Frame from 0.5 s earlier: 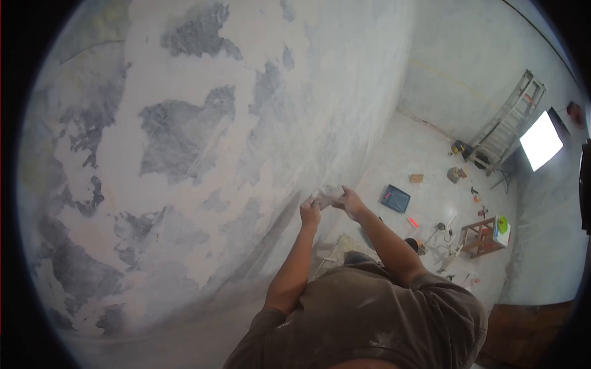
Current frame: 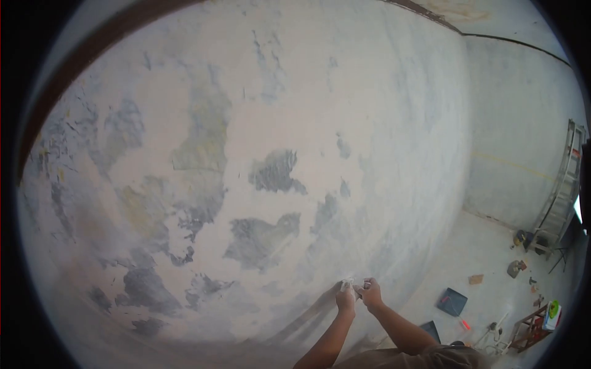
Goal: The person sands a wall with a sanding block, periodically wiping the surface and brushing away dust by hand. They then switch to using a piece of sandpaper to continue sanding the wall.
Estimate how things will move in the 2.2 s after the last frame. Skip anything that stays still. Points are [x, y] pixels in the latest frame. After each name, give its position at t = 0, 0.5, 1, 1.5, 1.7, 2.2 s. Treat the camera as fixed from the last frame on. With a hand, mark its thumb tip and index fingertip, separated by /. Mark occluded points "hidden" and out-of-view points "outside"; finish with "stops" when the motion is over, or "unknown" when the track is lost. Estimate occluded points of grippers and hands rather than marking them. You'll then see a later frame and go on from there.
dusty piece of sandpaper: [354, 288] [372, 276] [367, 266] [309, 160] [290, 32] [319, 57]
left hand: [350, 282]/[351, 281] [373, 271]/[377, 269] [364, 266]/[363, 260] [321, 162]/[310, 147] [318, 62]/[310, 33] [344, 101]/[327, 45]
right hand: [353, 288]/[361, 281] [372, 279]/[374, 276] [367, 275]/[368, 269] [373, 274]/[374, 278] [378, 288]/[379, 292] [411, 306]/[409, 311]

